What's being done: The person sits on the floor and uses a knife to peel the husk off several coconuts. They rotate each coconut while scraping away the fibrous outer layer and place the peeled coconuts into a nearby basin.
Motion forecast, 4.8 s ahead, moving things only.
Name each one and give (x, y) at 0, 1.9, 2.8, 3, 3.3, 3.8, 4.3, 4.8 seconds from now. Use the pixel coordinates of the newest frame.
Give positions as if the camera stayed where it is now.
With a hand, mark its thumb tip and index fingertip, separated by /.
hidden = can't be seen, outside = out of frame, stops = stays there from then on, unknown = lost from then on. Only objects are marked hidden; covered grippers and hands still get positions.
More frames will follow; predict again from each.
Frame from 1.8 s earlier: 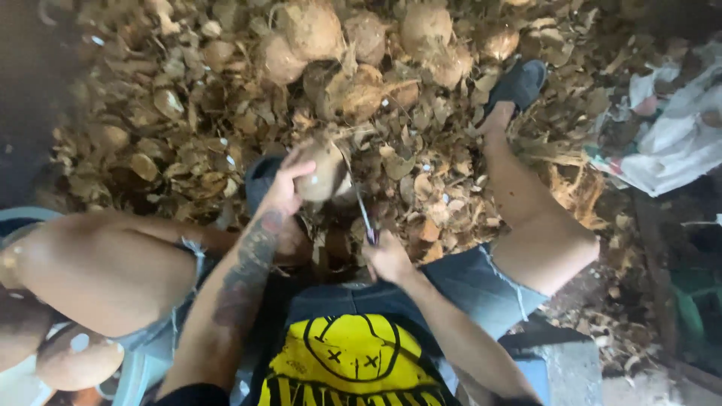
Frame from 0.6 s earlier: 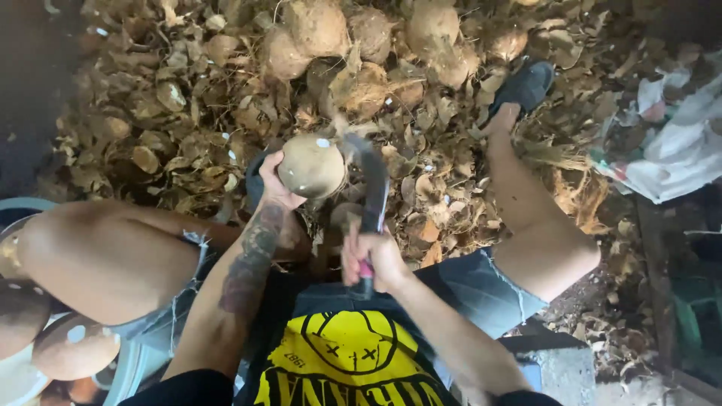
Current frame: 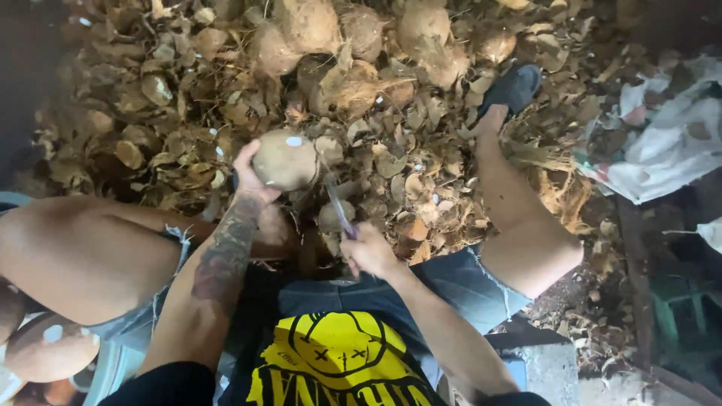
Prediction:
smooth brown coconut: (285, 160) (305, 162) (296, 155) (303, 157) (298, 151) (310, 163) stops
curved knife with purple handle: (337, 205) (355, 219) (365, 175) (390, 172) (356, 199) (407, 173) (348, 189) (320, 196)
left hand: (257, 139)/(275, 135) (285, 138)/(291, 138) (273, 130)/(312, 128) (276, 132)/(301, 133) (268, 130)/(308, 139) (277, 131)/(316, 134) (290, 137)/(299, 143) (287, 139)/(284, 153)
right hand: (347, 246)/(346, 240) (347, 249)/(349, 265) (359, 230)/(362, 247) (362, 228)/(366, 233) (351, 230)/(351, 236) (376, 225)/(378, 224) (353, 230)/(356, 222) (347, 230)/(347, 211)

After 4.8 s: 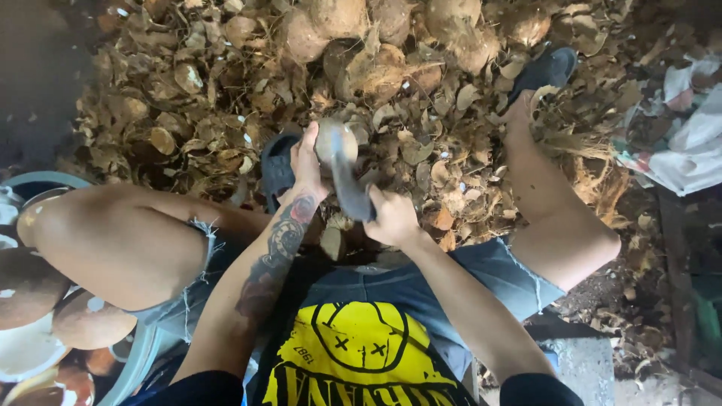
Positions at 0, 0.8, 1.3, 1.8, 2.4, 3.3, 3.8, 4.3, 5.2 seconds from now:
smooth brown coconut: (335, 143) (339, 147) (343, 156) (330, 119) outside (71, 392) stops
curved knife with purple handle: (346, 180) (406, 161) (406, 158) (413, 189) stops
fibrous tan coconut: (376, 74) (376, 74) (376, 74) (376, 74) (376, 74) (376, 74) (376, 74) (376, 74) (362, 106)
left hand: (315, 122)/(310, 138) (318, 119)/(326, 135) (327, 129)/(326, 141) (297, 103)/(310, 94) outside unknown
right hand: (372, 215)/(372, 197) (391, 195)/(395, 195) (386, 188)/(391, 187) (310, 159)/(332, 87) (87, 400)/outside (83, 267)/outside (447, 39)/(441, 48) (378, 112)/(383, 56) (394, 70)/(369, 90)

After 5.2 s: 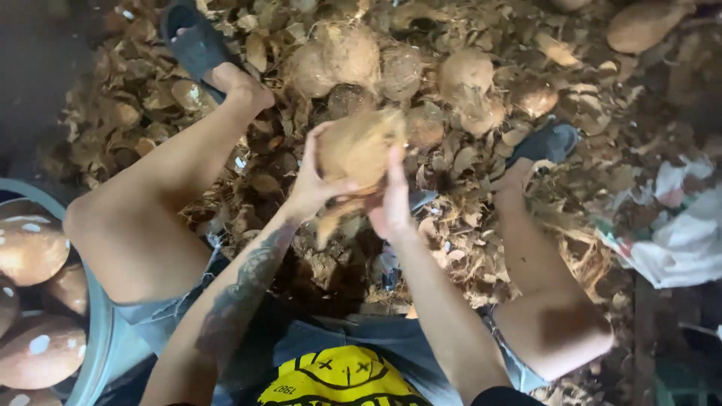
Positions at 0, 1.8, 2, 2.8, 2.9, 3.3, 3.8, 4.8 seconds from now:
curved knife with purple handle: (402, 231) outside (335, 249) (378, 216) (379, 213) (376, 209) (372, 217) (358, 241)
fibrous tan coconut: (359, 152) (300, 193) (300, 189) (285, 185) (285, 187) (315, 223) (309, 247) (329, 253)
clump of coconut husk fiber: hidden hidden hidden hidden hidden hidden (326, 246) (355, 253)
left hand: (364, 190)/(334, 117) (267, 174)/(280, 172) (263, 170)/(280, 168) (249, 170)/(288, 166) (252, 168)/(288, 165) (301, 193)/(326, 202) (317, 226)/(331, 236) (330, 207)/(347, 218)
right hand: (394, 134)/(368, 138) (375, 322)/(376, 323) (336, 292)/(340, 304) (361, 262)/(359, 267) (363, 258)/(365, 260) (359, 227)/(362, 221) (394, 205)/(353, 255) (311, 269)/(309, 244)

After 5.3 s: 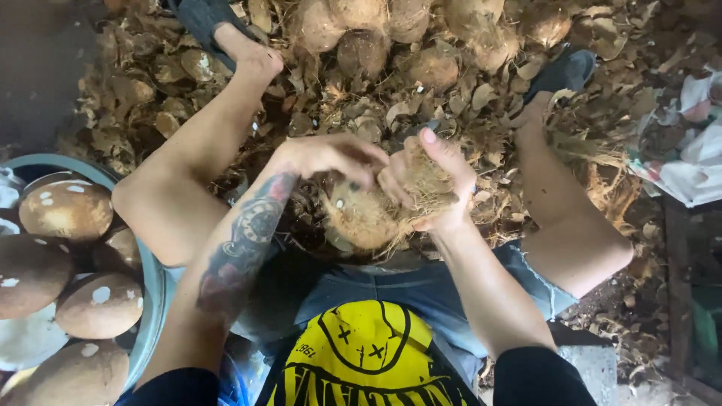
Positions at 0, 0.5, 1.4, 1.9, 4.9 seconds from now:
fibrous tan coconut: (361, 212) (355, 194) (359, 180) (373, 190) (446, 135)
clump of coconut husk fiber: (426, 180) (610, 77) hidden hidden hidden
left hand: (377, 187)/(398, 177) (337, 169)/(364, 165) (337, 154)/(364, 157) (350, 165)/(376, 162) (453, 108)/(450, 112)
right hand: (433, 132)/(425, 178) (686, 73)/(673, 39) (439, 137)/(444, 128) (427, 137)/(430, 140) (590, 221)/(609, 202)

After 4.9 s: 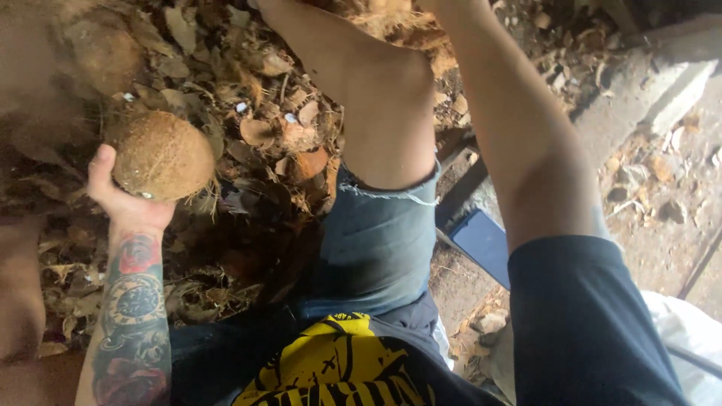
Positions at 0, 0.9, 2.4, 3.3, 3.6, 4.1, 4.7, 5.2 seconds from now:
curved knife with purple handle: (235, 197) (202, 172) (341, 357) (182, 297) (288, 348) (175, 349) (230, 334) (169, 316)
fibrous tan coconut: (160, 157) (79, 275) (138, 275) (142, 260) (148, 267) (143, 272) (145, 260) (139, 264)
left hand: (105, 149)/(139, 124) outside/(26, 246) (72, 300)/(115, 256) (92, 283)/(111, 250) (85, 277)/(119, 244) (86, 291)/(118, 253) (98, 274)/(126, 242) (93, 278)/(106, 243)
right hand: (415, 21)/outside (242, 236)/(258, 204) (214, 373)/(234, 362) (233, 337)/(251, 349) (191, 373)/(213, 371) outside outside/(210, 405) (233, 353)/(238, 357)

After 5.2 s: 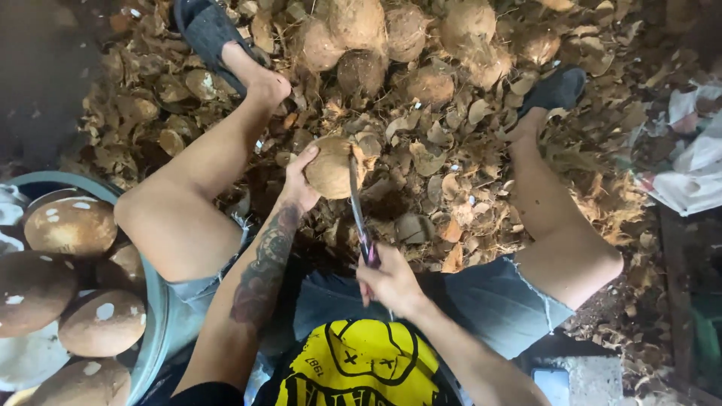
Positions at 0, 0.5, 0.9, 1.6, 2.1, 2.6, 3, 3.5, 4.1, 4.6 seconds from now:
curved knife with purple handle: (358, 211) (369, 211) (417, 200) (486, 214) (404, 201) (385, 195) (366, 214) (379, 208) (373, 212) (482, 335)
fibrous tan coconut: (333, 167) (332, 171) (330, 177) (328, 176) (332, 169) (315, 154) (331, 168) stops
left hand: (317, 147)/(330, 139) (317, 145)/(332, 149) (310, 144)/(325, 147) (308, 145)/(328, 150) (307, 145)/(325, 143) (282, 134)/(314, 130) (307, 141)/(318, 141) (307, 143)/(324, 146) (315, 143)/(327, 145) (315, 153)/(318, 152)
right hand: (357, 273)/(360, 279) (377, 243)/(377, 261) (381, 250)/(385, 253) (387, 233)/(390, 241) (384, 250)/(389, 255) (382, 244)/(385, 263) (373, 254)/(374, 260) (372, 248)/(375, 254) (407, 247)/(382, 269) (379, 258)/(386, 265)

